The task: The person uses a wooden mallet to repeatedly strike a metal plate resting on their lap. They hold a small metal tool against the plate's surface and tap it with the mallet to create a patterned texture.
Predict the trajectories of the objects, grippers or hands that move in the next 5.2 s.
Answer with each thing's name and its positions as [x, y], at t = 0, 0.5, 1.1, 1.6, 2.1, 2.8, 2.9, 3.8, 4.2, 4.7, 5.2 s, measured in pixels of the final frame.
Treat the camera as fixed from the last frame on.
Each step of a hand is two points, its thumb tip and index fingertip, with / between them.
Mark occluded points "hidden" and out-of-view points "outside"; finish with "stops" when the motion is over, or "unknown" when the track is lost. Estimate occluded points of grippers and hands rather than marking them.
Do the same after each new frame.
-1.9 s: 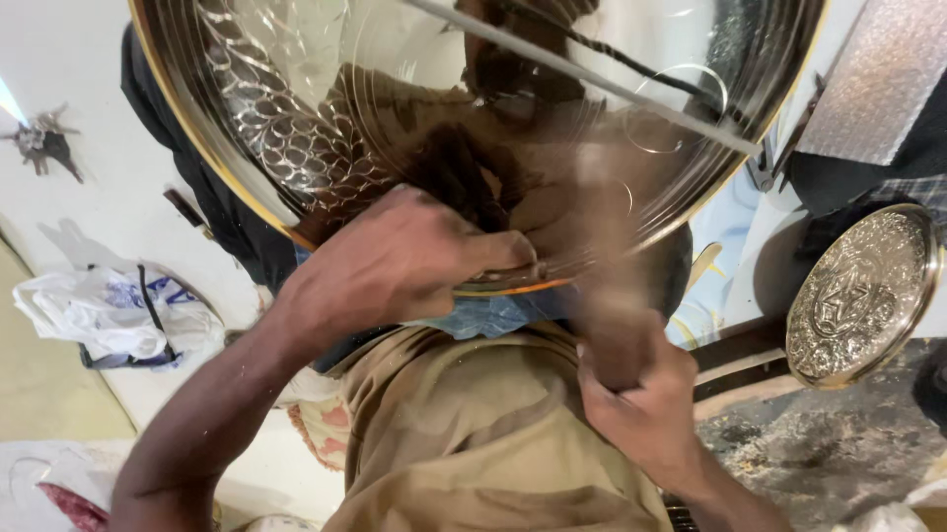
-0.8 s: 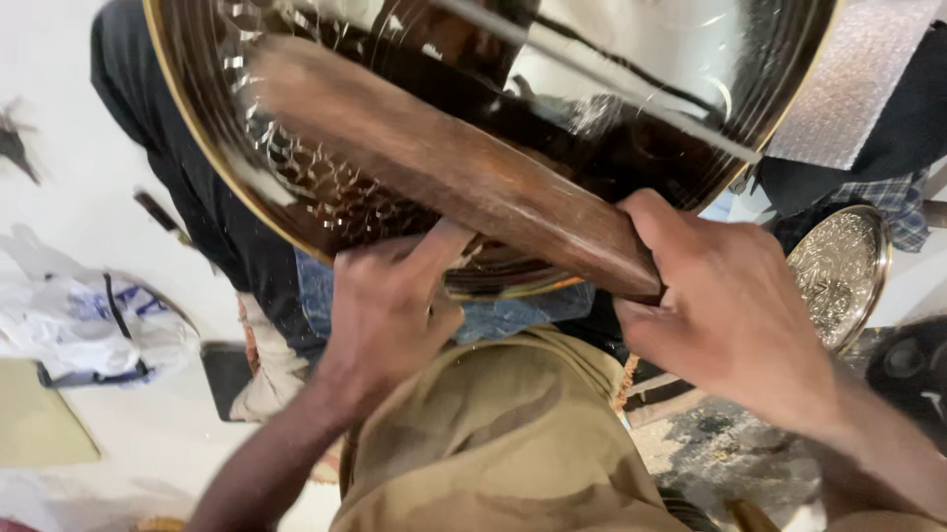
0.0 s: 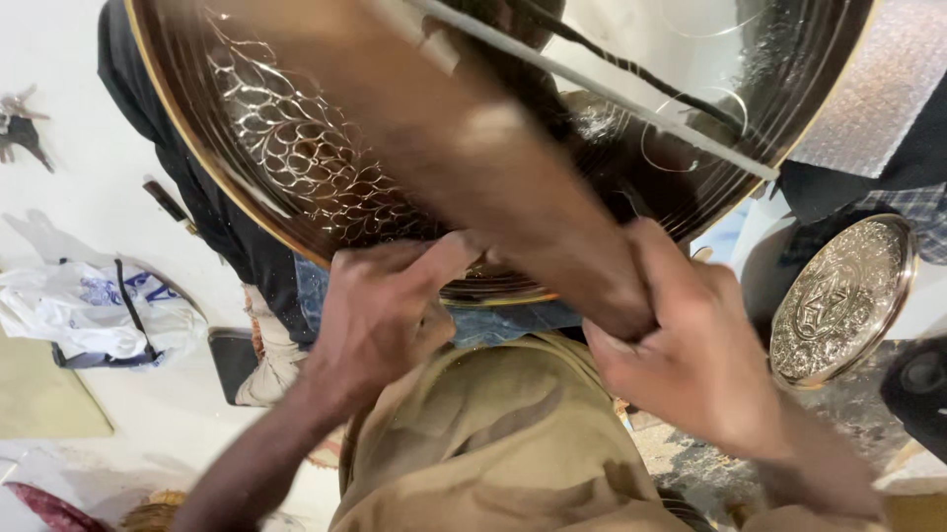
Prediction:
wooden mallet: [466, 148] [571, 187] [532, 180] [437, 192] [355, 136] [421, 75] [456, 194] [638, 234] [632, 285] [580, 236] [692, 326]
small metal chisel: [478, 263] [501, 257] [489, 248] [454, 262] [449, 240] [460, 226] [462, 255] [526, 267] [532, 278] [519, 279] [521, 286]
left hand: [436, 296]/[473, 238] [425, 284]/[484, 230] [441, 283]/[491, 221] [439, 284]/[457, 223] [430, 257]/[442, 217] [434, 268]/[460, 213] [438, 273]/[469, 211] [451, 262]/[539, 246] [476, 253]/[557, 257] [490, 255]/[565, 266] [492, 264]/[550, 280]
right hand: [607, 330]/[615, 267] [607, 329]/[624, 288] [578, 323]/[612, 297] [628, 293]/[633, 237] [587, 278]/[582, 215] [623, 276]/[617, 222] [646, 290]/[638, 247] [568, 342]/[595, 327] [576, 340]/[597, 335] [572, 338]/[593, 327] [580, 326]/[602, 320]

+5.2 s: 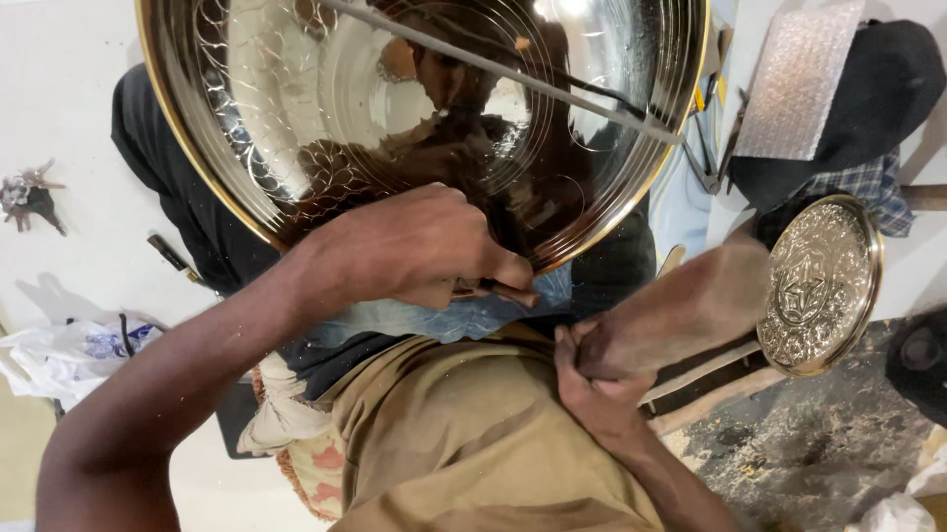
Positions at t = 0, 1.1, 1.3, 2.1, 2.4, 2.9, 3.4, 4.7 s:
wooden mallet: [673, 313] [349, 140] [420, 222] [415, 202] [425, 208] [406, 117] outside [735, 111]
small metal chisel: [503, 288] [439, 246] [437, 265] [455, 253] [462, 255] [463, 227] [413, 233] [439, 220]
large shiny brass plate: [422, 47] [422, 47] [422, 47] [422, 47] [422, 47] [422, 47] [462, 62] [477, 57]
left hand: [474, 271]/[529, 279] [420, 277]/[426, 220] [425, 274]/[437, 226] [462, 273]/[452, 224] [465, 276]/[458, 225] [460, 271]/[454, 222] [436, 244]/[414, 214] [429, 228]/[438, 194]
right hand: [569, 330]/[588, 320] [566, 267]/[549, 204] [614, 260]/[586, 204] [609, 250]/[588, 190] [601, 249]/[568, 180] [603, 239]/[581, 179] [681, 157]/[711, 144] [591, 236]/[608, 231]

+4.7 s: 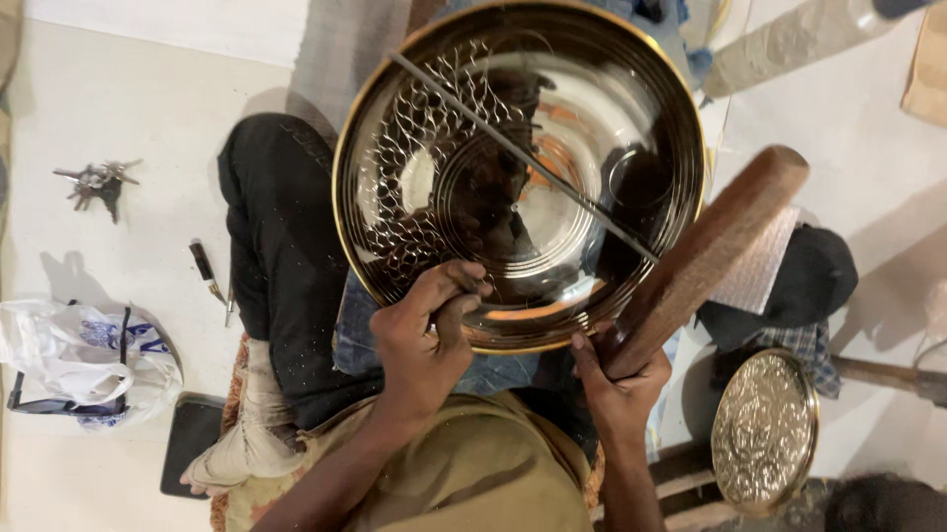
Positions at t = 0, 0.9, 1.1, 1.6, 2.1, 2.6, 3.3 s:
wooden mallet: [706, 262] [453, 274] [471, 271] [576, 253] [601, 330] [547, 377] [526, 273]
small metal chisel: [466, 288] [458, 318] [458, 311] [505, 295] [532, 314] [491, 334] [486, 304]
left hand: [455, 293]/[472, 267] [464, 312]/[466, 275] [457, 312]/[469, 280] [463, 319]/[496, 289] [478, 300]/[534, 308] [487, 336]/[535, 346] [461, 323]/[492, 288]
right hand: [580, 336]/[595, 335] [601, 335]/[591, 268] [613, 328]/[619, 279] [614, 379]/[622, 338] [561, 412]/[583, 402] [550, 426]/[575, 413] [603, 376]/[614, 338]

